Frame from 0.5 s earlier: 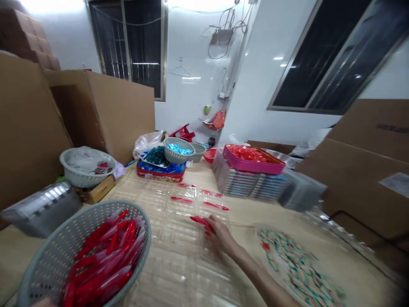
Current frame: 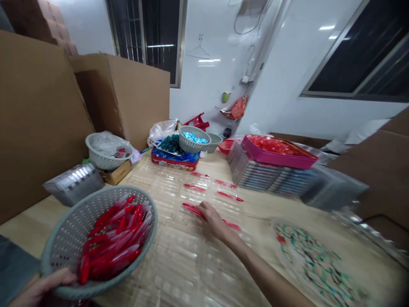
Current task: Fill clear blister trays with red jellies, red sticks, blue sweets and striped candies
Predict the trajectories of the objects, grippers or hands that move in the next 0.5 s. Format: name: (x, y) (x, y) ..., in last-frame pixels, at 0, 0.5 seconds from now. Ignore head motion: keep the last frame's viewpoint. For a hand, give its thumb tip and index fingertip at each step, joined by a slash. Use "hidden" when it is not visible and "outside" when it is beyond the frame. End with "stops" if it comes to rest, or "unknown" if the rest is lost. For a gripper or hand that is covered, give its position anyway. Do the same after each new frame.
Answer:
handful of red sticks: (194, 211) (224, 255)
right hand: (199, 215)/(195, 213) (227, 258)/(226, 253)

